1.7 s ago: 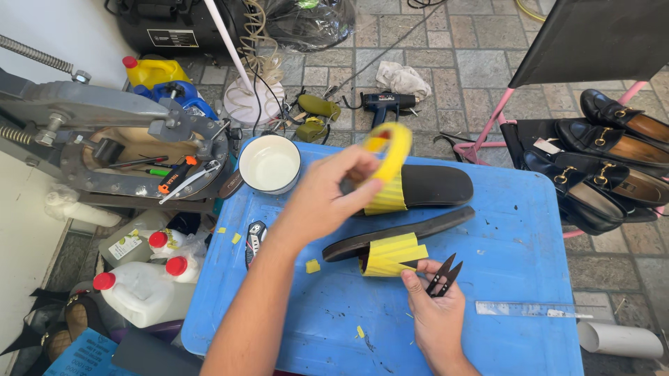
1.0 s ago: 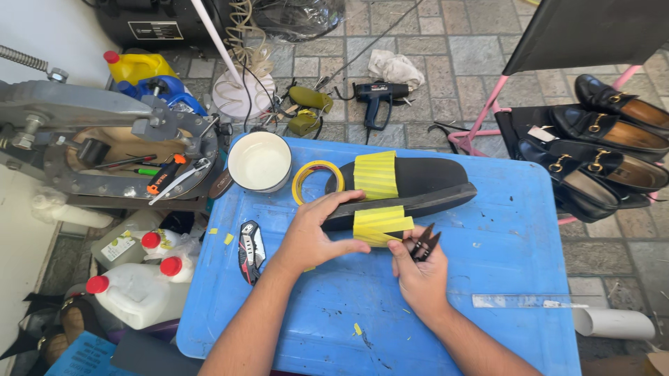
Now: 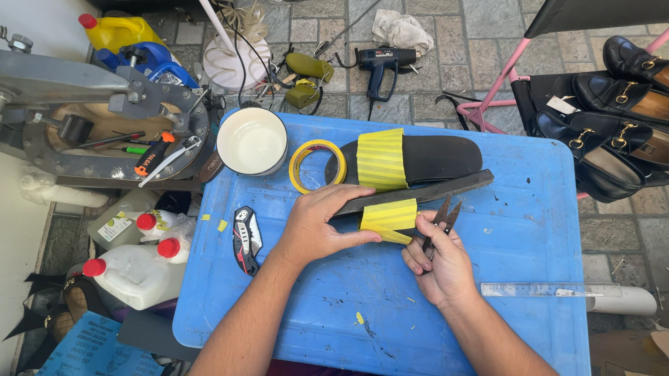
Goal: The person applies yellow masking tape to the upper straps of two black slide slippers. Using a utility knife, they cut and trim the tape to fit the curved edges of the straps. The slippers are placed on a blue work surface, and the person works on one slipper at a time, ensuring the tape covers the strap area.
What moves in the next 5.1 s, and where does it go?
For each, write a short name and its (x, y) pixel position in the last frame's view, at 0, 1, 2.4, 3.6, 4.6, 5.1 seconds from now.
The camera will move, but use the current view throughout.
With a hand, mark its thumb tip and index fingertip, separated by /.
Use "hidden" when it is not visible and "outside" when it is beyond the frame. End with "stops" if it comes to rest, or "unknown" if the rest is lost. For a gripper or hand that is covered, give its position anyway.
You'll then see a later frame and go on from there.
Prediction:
yellow masking tape roll: (317, 167) (317, 167) (312, 173) (441, 281) (481, 235) (480, 230)
black thread snips: (442, 222) (438, 226) (459, 235) (495, 297) (538, 276) (533, 256)
left hand: (379, 241)/(369, 191) (379, 242)/(370, 191) (300, 209)/(303, 185) (402, 290)/(391, 271) (374, 220)/(363, 219) (370, 216)/(361, 215)
right hand: (426, 219)/(420, 220) (418, 221)/(410, 222) (428, 235)/(425, 215) (458, 272)/(454, 265) (483, 246)/(493, 228) (481, 234)/(491, 216)

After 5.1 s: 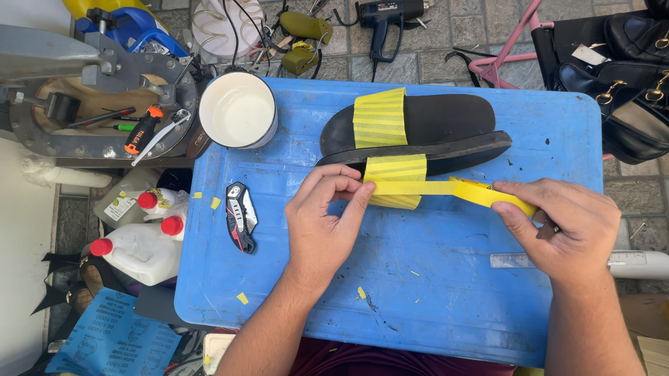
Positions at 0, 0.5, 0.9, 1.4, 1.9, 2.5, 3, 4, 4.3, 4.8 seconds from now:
yellow masking tape roll: (491, 197) (490, 190) (490, 187) (486, 186) (472, 186) (461, 188) (462, 188) (461, 186) (459, 183) (467, 187)
black thread snips: (550, 225) (550, 212) (549, 207) (542, 205) (527, 202) (515, 202) (515, 201) (514, 196) (518, 195) (465, 252)
right hand: (492, 202)/(505, 182) (490, 191)/(501, 172) (491, 186)/(501, 173) (487, 183)/(495, 169) (479, 186)/(484, 173) (472, 186)/(476, 181) (475, 187)/(477, 178) (481, 185)/(477, 176) (487, 182)/(484, 172) (483, 249)/(457, 229)

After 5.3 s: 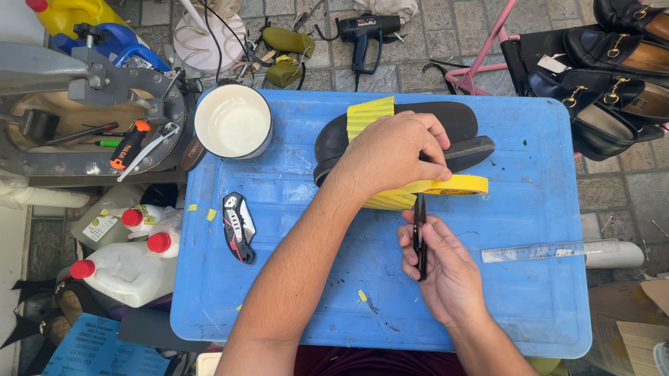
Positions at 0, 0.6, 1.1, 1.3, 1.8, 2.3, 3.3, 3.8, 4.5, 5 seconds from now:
yellow masking tape roll: (454, 185) (455, 186) (454, 185) (455, 184) (452, 189) (452, 186) (450, 188) (450, 185) (459, 211) (436, 241)
black thread snips: (420, 235) (422, 224) (423, 222) (421, 231) (442, 218) (443, 209) (445, 220) (474, 252) (507, 229) (495, 281)
left hand: (445, 181)/(441, 172) (444, 180)/(441, 172) (445, 180)/(443, 170) (445, 178)/(443, 169) (442, 181)/(439, 171) (443, 178)/(440, 170) (444, 180)/(442, 170) (444, 178)/(440, 169) (375, 166)/(370, 155) (403, 249)/(396, 238)
right hand: (430, 226)/(408, 216) (433, 211)/(416, 200) (433, 209)/(417, 201) (431, 223)/(416, 212) (431, 202)/(419, 200) (427, 186)/(424, 189) (413, 196)/(413, 188) (436, 223)/(460, 204) (474, 224)/(482, 205) (442, 273)/(452, 243)

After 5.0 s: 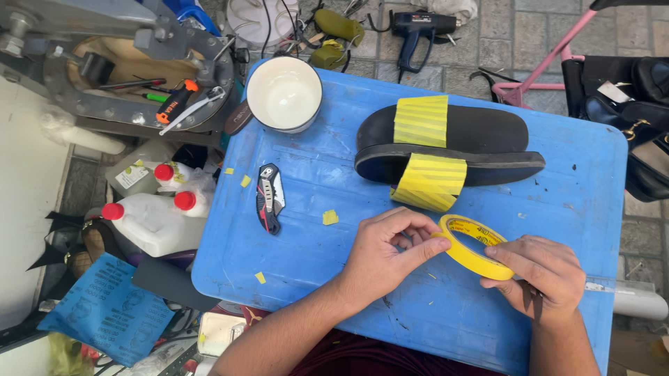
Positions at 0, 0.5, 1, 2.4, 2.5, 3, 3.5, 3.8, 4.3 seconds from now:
yellow masking tape roll: (477, 247) (478, 252) (515, 214) (503, 212) (504, 211) (500, 209) (500, 207) stops
black thread snips: (534, 298) (556, 293) (563, 281) (543, 262) (544, 261) (535, 260) (540, 261) (541, 249) (547, 242)
left hand: (442, 248)/(435, 236) (413, 237)/(411, 231) (396, 190)/(393, 183) (396, 180)/(393, 174) (397, 178)/(394, 171) (397, 181)/(400, 170) (452, 203)/(430, 183) (447, 197)/(439, 180) (452, 183)/(442, 173)
right hand: (477, 280)/(493, 251) (490, 287)/(498, 259) (506, 244)/(532, 223) (497, 228)/(517, 208) (496, 227)/(517, 207) (492, 227)/(513, 206) (493, 227)/(513, 205) (494, 222)/(514, 200) (498, 217)/(517, 195)

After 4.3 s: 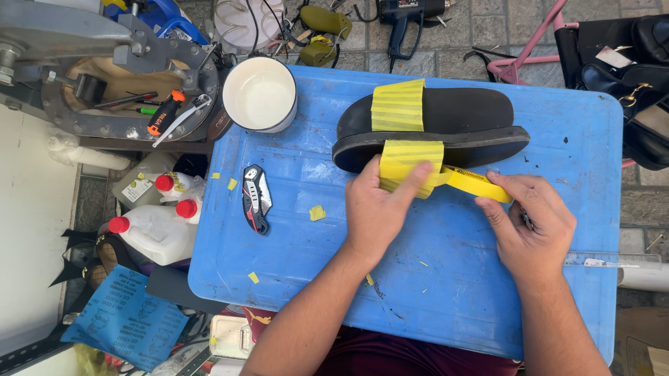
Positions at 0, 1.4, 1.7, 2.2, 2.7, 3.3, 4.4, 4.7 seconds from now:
yellow masking tape roll: (477, 184) (479, 181) (480, 180) (479, 181) (478, 181) (487, 181) (480, 140) (478, 143)
black thread snips: (527, 220) (470, 259) (433, 264) (432, 250) (434, 242) (433, 250) (452, 223) (456, 216)
left hand: (423, 168)/(416, 158) (458, 193)/(461, 174) (467, 196)/(461, 176) (468, 195)/(463, 178) (467, 195)/(463, 178) (477, 195)/(470, 179) (448, 176)/(425, 156) (447, 177)/(424, 158)
right hand: (477, 198)/(493, 175) (487, 257)/(468, 243) (448, 249)/(430, 238) (444, 226)/(430, 216) (446, 221)/(436, 204) (440, 222)/(436, 202) (433, 198)/(444, 186) (433, 190)/(442, 184)

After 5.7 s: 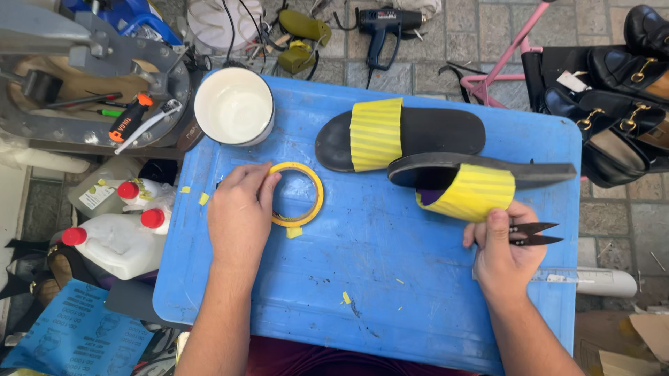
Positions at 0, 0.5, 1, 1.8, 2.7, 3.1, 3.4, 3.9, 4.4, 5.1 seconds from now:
black slide slipper with yellow-taped strap: (480, 181) (479, 186) (475, 190) (468, 177) (466, 179) (468, 175) (467, 176) (453, 171) (460, 199) (477, 188)
black thread snips: (528, 234) (506, 237) (492, 238) (502, 226) (499, 225) (505, 225) (506, 225) (517, 231) (520, 218) (562, 233)
left hand: (277, 175)/(270, 165) (433, 211)/(427, 187) (425, 199)/(421, 186) (425, 205)/(426, 182) (427, 208)/(431, 195) (420, 205)/(419, 187) (421, 202)/(421, 190) (423, 209)/(430, 197) (429, 230)/(433, 204) (405, 203)/(420, 189)
right hand: (497, 212)/(490, 205) (477, 216)/(472, 206) (468, 223)/(460, 212) (472, 211)/(470, 199) (469, 212)/(465, 207) (472, 212)/(476, 205) (470, 213)/(471, 203) (491, 215)/(500, 195) (489, 205)/(485, 197) (508, 223)/(523, 202)

